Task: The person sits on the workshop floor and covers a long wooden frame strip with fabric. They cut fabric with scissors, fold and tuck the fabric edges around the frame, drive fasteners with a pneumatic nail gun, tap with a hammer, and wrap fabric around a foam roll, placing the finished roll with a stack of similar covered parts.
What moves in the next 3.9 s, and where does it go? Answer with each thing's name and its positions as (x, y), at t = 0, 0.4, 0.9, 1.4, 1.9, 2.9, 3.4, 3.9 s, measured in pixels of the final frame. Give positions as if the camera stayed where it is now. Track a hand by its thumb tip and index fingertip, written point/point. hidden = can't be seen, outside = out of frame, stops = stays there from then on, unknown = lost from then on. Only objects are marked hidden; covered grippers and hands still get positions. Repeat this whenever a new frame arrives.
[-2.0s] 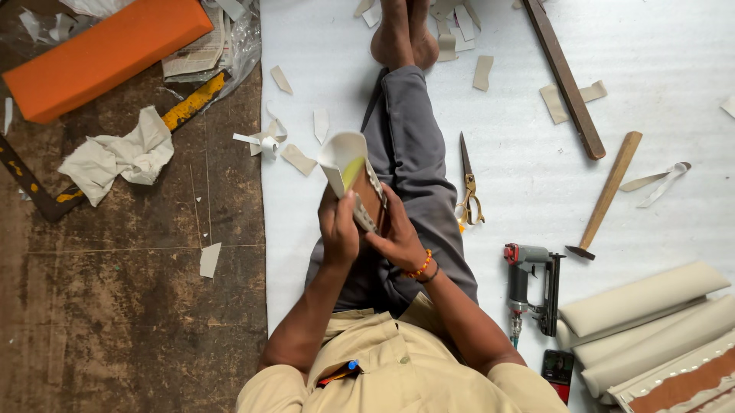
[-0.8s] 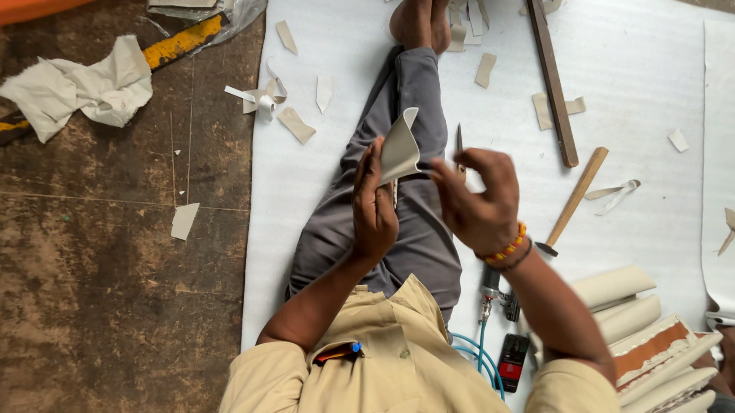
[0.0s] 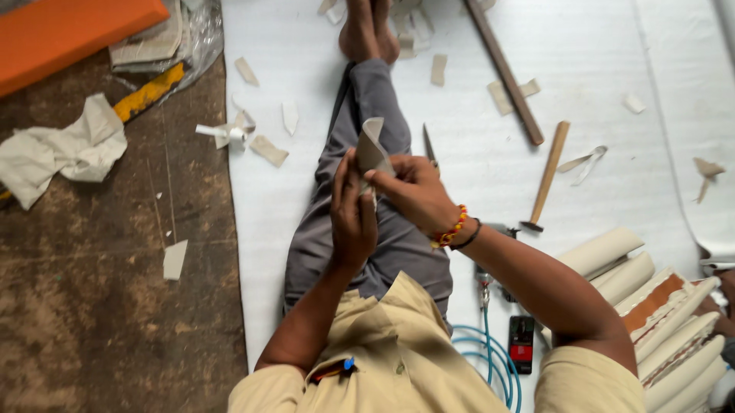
cream fabric-covered wooden strip: (371, 161) (377, 191) (379, 183) (385, 177) (382, 195) (384, 178) (380, 200) (372, 222)
left hand: (363, 190)/(352, 155) (362, 217)/(360, 175) (382, 215)/(365, 166) (372, 207)/(363, 167) (372, 221)/(366, 203) (370, 215)/(369, 197) (368, 225)/(363, 207) (373, 235)/(346, 193)
right hand: (374, 175)/(371, 184) (391, 206)/(380, 208) (397, 185)/(388, 192) (406, 194)/(397, 195) (399, 214)/(384, 208) (402, 189)/(397, 190) (389, 229)/(379, 224) (386, 251)/(371, 244)

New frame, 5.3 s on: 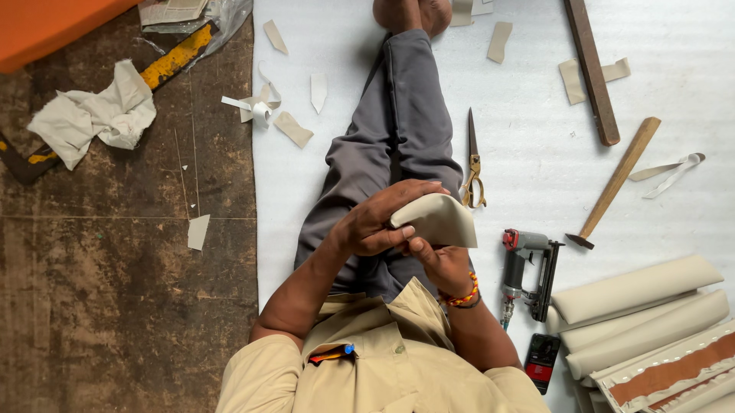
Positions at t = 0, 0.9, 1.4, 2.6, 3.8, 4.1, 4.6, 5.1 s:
cream fabric-covered wooden strip: (433, 220) (439, 229) (441, 235) (428, 237) (410, 206) (409, 202) (399, 175) (400, 169)
gray and red pneumatic nail gun: (531, 266) (531, 266) (531, 266) (531, 266) (530, 260) (530, 258) (511, 256) (432, 239)
left hand: (409, 232)/(435, 185) (394, 250)/(418, 211) (404, 248)/(420, 216) (408, 271)/(410, 207) (395, 211)/(395, 172) (391, 206)/(392, 169) (381, 182)/(380, 142) (388, 184)/(382, 141)
right hand: (417, 241)/(411, 224) (433, 252)/(422, 230) (442, 265)/(429, 256) (410, 263)/(408, 239) (497, 243)/(517, 250) (501, 246)/(522, 247) (510, 288)/(517, 262) (424, 262)/(432, 249)

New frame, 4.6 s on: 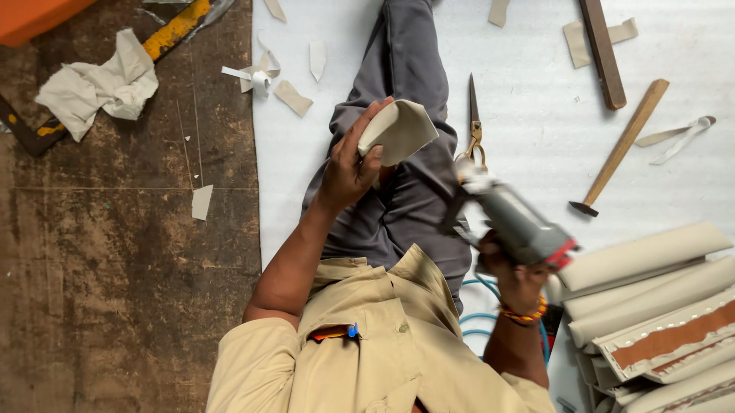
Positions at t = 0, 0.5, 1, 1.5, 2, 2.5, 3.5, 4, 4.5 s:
cream fabric-covered wooden strip: (395, 138) (396, 132) (398, 129) (400, 127) (397, 124) (412, 157) (436, 213) (424, 231) (421, 238)
gray and red pneumatic nail gun: (511, 224) (429, 202) (426, 197) (432, 196) (423, 189) (515, 193) (510, 225) stops
left hand: (377, 145)/(375, 103) (384, 147)/(377, 104) (385, 144)/(377, 101) (389, 143)/(380, 103) (388, 140)/(374, 97) (405, 176)/(403, 121) (467, 279)/(479, 249) (448, 300)/(456, 293) (441, 314)/(447, 302)
right hand: (510, 255)/(518, 231) (422, 228)/(429, 214) (420, 228)/(428, 212) (426, 226)/(433, 211) (413, 224)/(423, 208) (497, 214)/(522, 204) (492, 255)/(514, 211) (474, 322)/(493, 319) (440, 332)/(473, 309)

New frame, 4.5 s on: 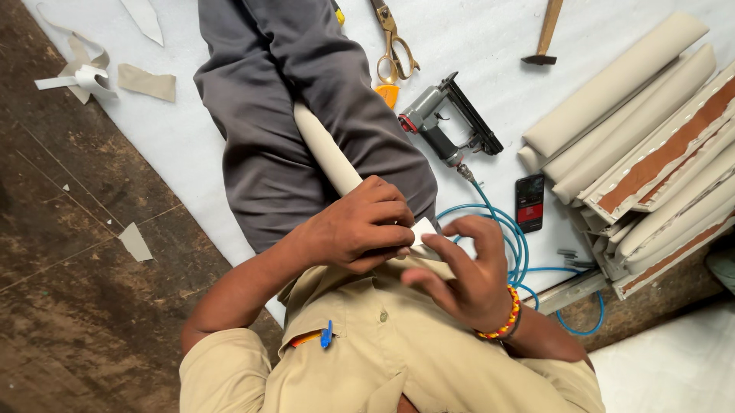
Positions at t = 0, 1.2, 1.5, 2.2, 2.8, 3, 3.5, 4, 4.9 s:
cream fabric-covered wooden strip: (354, 186) (345, 187) (341, 187) (284, 171) (268, 172) (269, 171) (259, 154) (225, 130) (231, 132)
left hand: (406, 256)/(407, 242) (407, 269)/(392, 239) (404, 257)/(385, 219) (277, 196)/(281, 132) (259, 184)/(265, 133) (254, 185)/(265, 135) (245, 170)/(268, 132) (212, 142)/(198, 79) (200, 138)/(194, 106)
right hand: (411, 275)/(435, 240) (408, 238)/(415, 234) (388, 223)/(395, 217) (299, 167)/(313, 174) (292, 177)/(267, 165) (290, 169)/(265, 165) (279, 146)/(275, 152) (212, 95)/(241, 119) (429, 144)/(446, 125)

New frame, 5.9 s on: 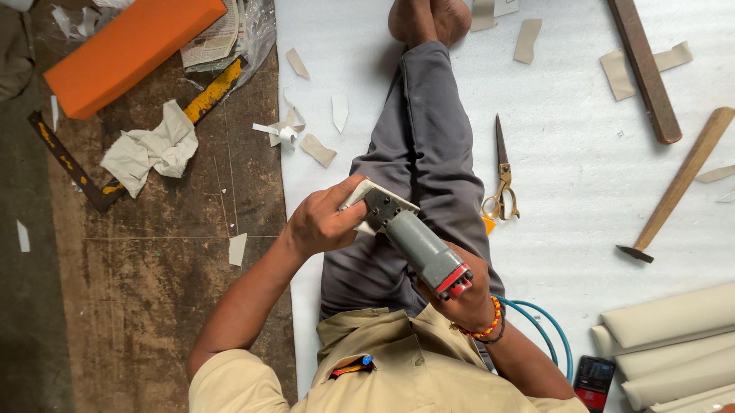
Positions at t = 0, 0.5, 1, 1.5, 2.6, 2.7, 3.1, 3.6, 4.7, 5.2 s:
cream fabric-covered wooden strip: (373, 204) (370, 199) (371, 196) (375, 204) (377, 218) (381, 217) (376, 214) (405, 185) (410, 182) (407, 175)
gray and red pneumatic nail gun: (419, 243) (419, 238) (417, 228) (555, 243) (535, 276) (535, 276) (535, 276) (535, 276) (557, 240) (464, 221)
left hand: (355, 207)/(362, 200) (360, 203)/(365, 198) (360, 194)/(369, 184) (378, 210)/(340, 165) (366, 228)/(360, 187) (366, 232)/(367, 190) (369, 229)/(374, 198) (399, 179)/(408, 162) (412, 186)/(422, 167) (417, 183)/(416, 174)
right hand: (418, 277)/(420, 248) (422, 273)/(424, 239) (421, 258)/(425, 239) (534, 255)/(556, 244) (395, 220)/(408, 239) (402, 218)/(411, 238) (396, 215)/(394, 226) (433, 203)/(428, 216) (534, 277)/(540, 264) (458, 253)/(462, 229)

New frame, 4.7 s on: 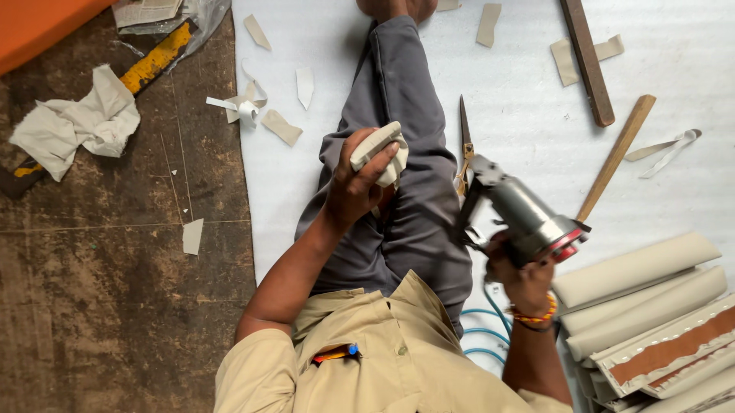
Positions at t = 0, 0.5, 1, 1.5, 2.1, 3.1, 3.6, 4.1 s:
cream fabric-covered wooden strip: (384, 161) (380, 154) (380, 149) (384, 150) (385, 155) (244, 120) (469, 76) (337, 145)
gray and red pneumatic nail gun: (519, 216) (440, 197) (442, 197) (437, 198) (499, 201) (506, 246) stops
left hand: (384, 165)/(396, 144) (390, 162)/(390, 151) (394, 161)/(394, 141) (399, 162)/(402, 140) (394, 157)/(396, 139) (148, 169)/(161, 115) (371, 226)/(387, 215) (337, 187)/(361, 106)
right hand: (497, 251)/(503, 240) (431, 231)/(434, 207) (435, 233)/(441, 211) (429, 241)/(438, 219) (481, 241)/(484, 225) (436, 188)/(436, 167) (479, 101)/(485, 66) (381, 158)/(371, 126)

